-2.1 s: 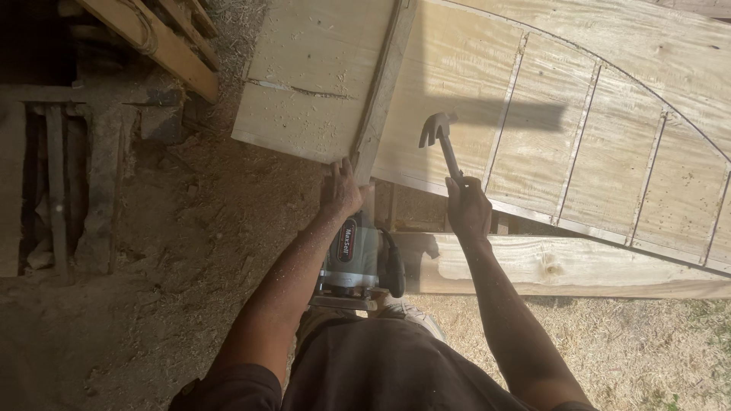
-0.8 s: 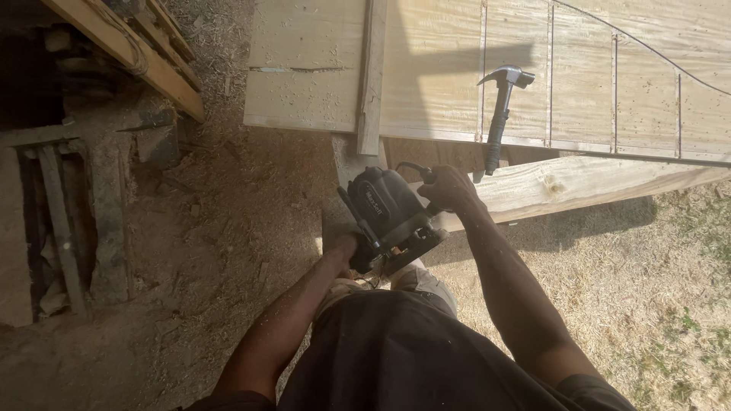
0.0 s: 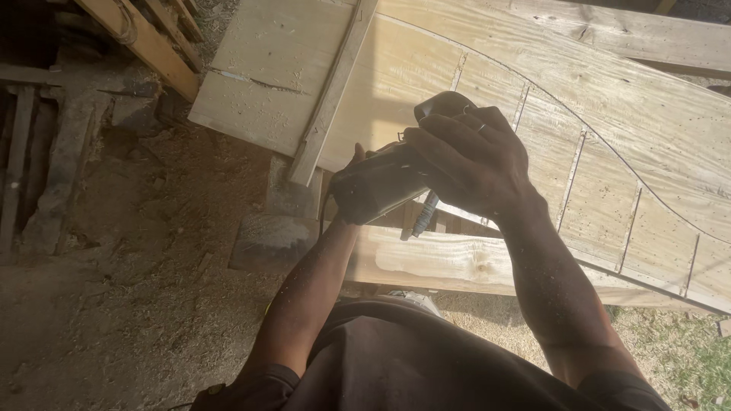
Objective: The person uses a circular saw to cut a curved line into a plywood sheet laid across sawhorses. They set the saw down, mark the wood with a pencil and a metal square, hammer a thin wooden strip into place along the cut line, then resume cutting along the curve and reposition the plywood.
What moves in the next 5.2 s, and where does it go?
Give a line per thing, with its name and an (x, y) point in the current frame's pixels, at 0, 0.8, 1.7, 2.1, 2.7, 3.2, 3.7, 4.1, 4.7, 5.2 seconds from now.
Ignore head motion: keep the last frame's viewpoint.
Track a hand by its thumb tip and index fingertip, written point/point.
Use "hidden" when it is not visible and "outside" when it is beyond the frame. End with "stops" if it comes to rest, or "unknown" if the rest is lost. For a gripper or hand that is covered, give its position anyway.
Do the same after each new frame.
grey-green corded plunge router: (394, 171) (402, 81) (402, 10) (403, 12) (405, 9) (405, 9) (403, 8) (403, 9) (406, 10) (405, 15)
left hand: (370, 145)/(392, 137) (375, 97)/(362, 99) (390, 52)/(383, 45) (391, 49)/(383, 43) (395, 49)/(387, 42) (394, 51)/(384, 44) (395, 52)/(384, 47) (396, 53)/(384, 46) (396, 53)/(384, 46) (394, 57)/(382, 52)
right hand: (406, 154)/(410, 136) (436, 37)/(444, 34) outside outside outside outside outside outside outside outside

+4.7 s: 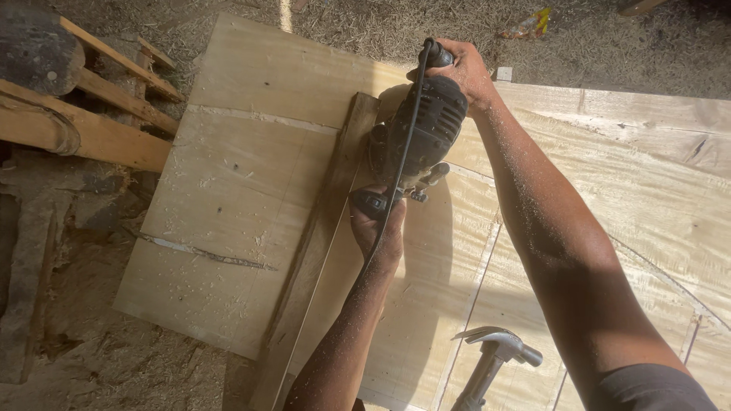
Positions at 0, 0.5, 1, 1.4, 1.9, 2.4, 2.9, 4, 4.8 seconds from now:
grey-green corded plunge router: (417, 134) (415, 140) (412, 151) (409, 159) (399, 181) (393, 201) (388, 224) (376, 261) (364, 286)
left hand: (402, 203)/(384, 191) (399, 208)/(381, 197) (397, 217)/(378, 208) (392, 226)/(374, 216) (385, 249)/(365, 241) (378, 265)/(360, 260) (372, 284)/(354, 275) (361, 320)/(338, 302) (352, 339)/(331, 329)
right hand: (419, 74)/(423, 65) (419, 82)/(425, 72) (413, 87)/(423, 85) (414, 88)/(421, 88) (401, 122)/(410, 115) (395, 141)/(405, 135) (392, 162)/(397, 153) (379, 195)/(390, 189) (365, 225)/(374, 218)

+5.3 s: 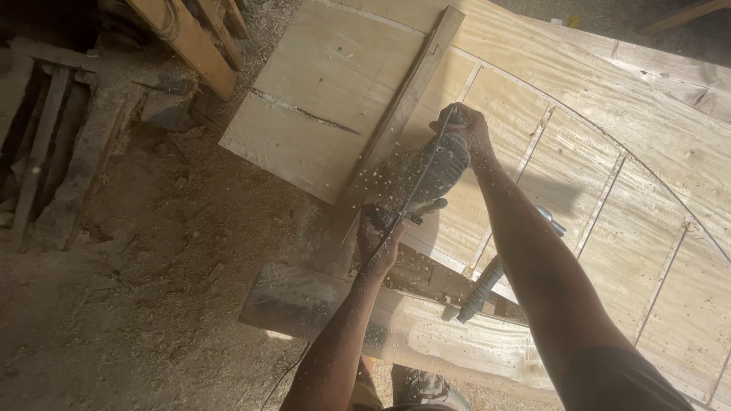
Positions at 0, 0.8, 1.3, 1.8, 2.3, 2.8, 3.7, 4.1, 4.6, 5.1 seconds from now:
claw hammer with black grip: (496, 268) (496, 268) (496, 268) (496, 268) (496, 268) (496, 268) (496, 268) (496, 268) (496, 268) (510, 259)
grey-green corded plunge router: (421, 175) (412, 193) (408, 202) (404, 209) (396, 223) (385, 240) (325, 322) (353, 325) (375, 314) (372, 325)
left hand: (404, 220)/(389, 210) (393, 240)/(378, 226) (389, 247)/(373, 235) (385, 255)/(371, 245) (379, 266)/(365, 257) (366, 280)/(351, 275) (283, 336)/(282, 339) (314, 336)/(321, 334) (343, 326)/(342, 329) (333, 314)/(315, 307)
right hand: (429, 124)/(440, 120) (418, 142)/(427, 136) (415, 150)/(424, 145) (410, 157)/(420, 154) (403, 169)/(412, 164) (390, 191)/(394, 179) (346, 304)/(363, 308) (379, 315)/(390, 323) (393, 297)/(408, 297) (437, 282)/(483, 281)

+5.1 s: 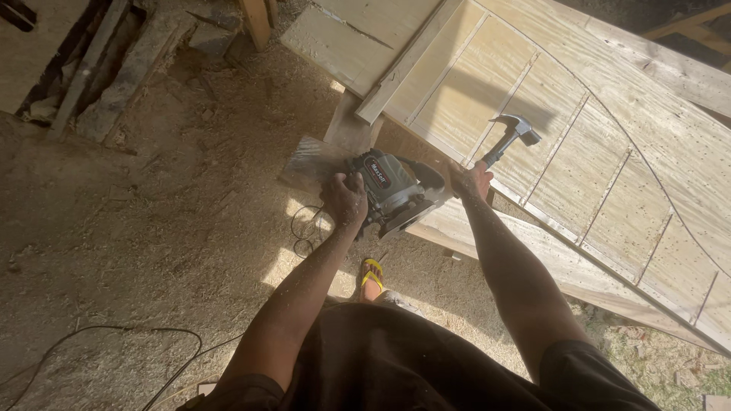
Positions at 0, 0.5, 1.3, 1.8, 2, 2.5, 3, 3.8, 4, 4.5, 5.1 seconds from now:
claw hammer with black grip: (499, 148) (492, 144) (432, 130) (411, 134) (413, 136) (412, 143) (434, 151) outside outside outside outside
thin wooden strip: (416, 51) (416, 51) (416, 51) (416, 51) (426, 41) (424, 48) (436, 45) outside outside outside outside
left hand: (361, 172)/(344, 173) (400, 173)/(392, 173) (339, 126)/(323, 120) (391, 138)/(361, 113) (394, 135)/(359, 107) (390, 124)/(384, 130) (382, 128)/(382, 123) (179, 384)/(166, 387) (100, 366)/(94, 357) outside outside
right hand: (444, 153)/(478, 159) (466, 144)/(462, 150) (398, 133)/(407, 130) (386, 127)/(421, 93) (391, 126)/(421, 106) (398, 129)/(408, 129) (401, 142)/(407, 141) outside outside/(9, 410) outside outside

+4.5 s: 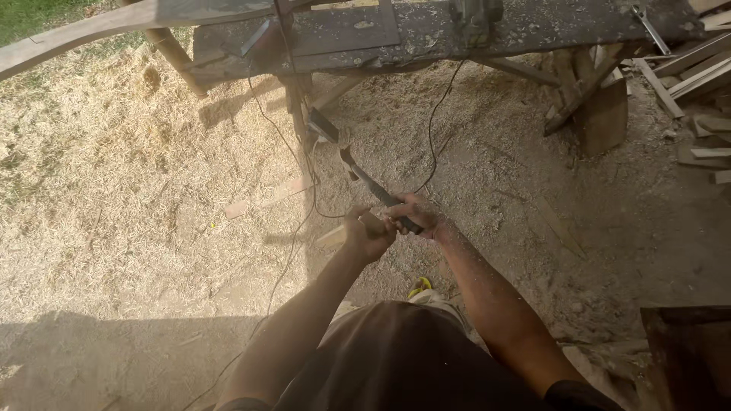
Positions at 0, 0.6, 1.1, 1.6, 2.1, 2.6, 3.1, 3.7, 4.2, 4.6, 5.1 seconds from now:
claw hammer with black grip: (378, 191) (580, 145) (631, 84) (608, 66) (611, 72) (628, 62) (631, 77) (611, 114) (672, 79) (601, 120) (627, 71)
thin wooden strip: (348, 175) (554, 110) (586, 65) (578, 58) (575, 67) (584, 53) (593, 42) (580, 61) (588, 66) (579, 73) (567, 66)
left hand: (368, 206)/(390, 212) (527, 185)/(534, 187) (556, 129)/(551, 133) (554, 119)/(548, 131) (565, 132)/(542, 139) (574, 127)/(556, 130) (583, 111)/(571, 119) (567, 128)/(550, 132) (576, 134)/(554, 137) (568, 146)/(546, 148) (546, 139)/(530, 142)
right hand: (389, 210)/(385, 209) (568, 179)/(570, 175) (617, 99)/(618, 109) (612, 74)/(603, 91) (613, 78)/(611, 92) (633, 77)/(627, 92) (638, 88)/(632, 109) (618, 123)/(617, 144) (674, 101)/(654, 112) (616, 131)/(613, 151) (631, 81)/(619, 103)

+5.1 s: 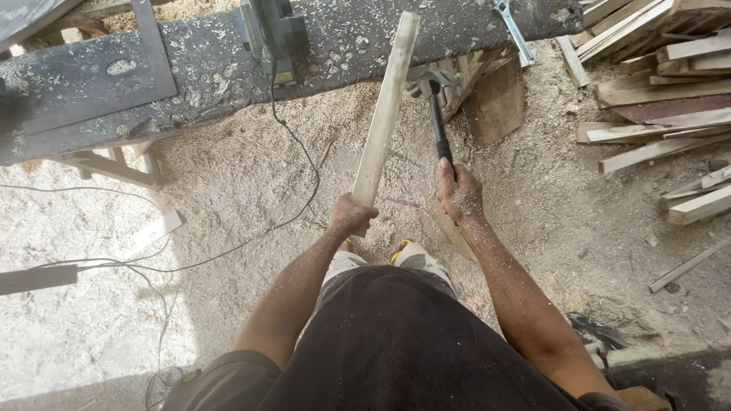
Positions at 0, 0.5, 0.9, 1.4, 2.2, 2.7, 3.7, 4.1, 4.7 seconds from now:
claw hammer with black grip: (442, 140) (427, 106) (438, 48) (416, 102) (287, 205) (141, 407) outside outside outside
thin wooden strip: (384, 120) (375, 135) (376, 137) (374, 147) (255, 246) outside outside outside outside
left hand: (373, 211)/(361, 208) (370, 235)/(361, 228) (363, 246)/(372, 234) (374, 222)/(358, 224) (267, 322)/(258, 307) outside outside outside outside
right hand: (442, 160)/(439, 178) (426, 117)/(432, 141) (442, 73)/(440, 91) (419, 112)/(427, 125) (286, 219)/(296, 212) outside/(152, 396) outside outside outside

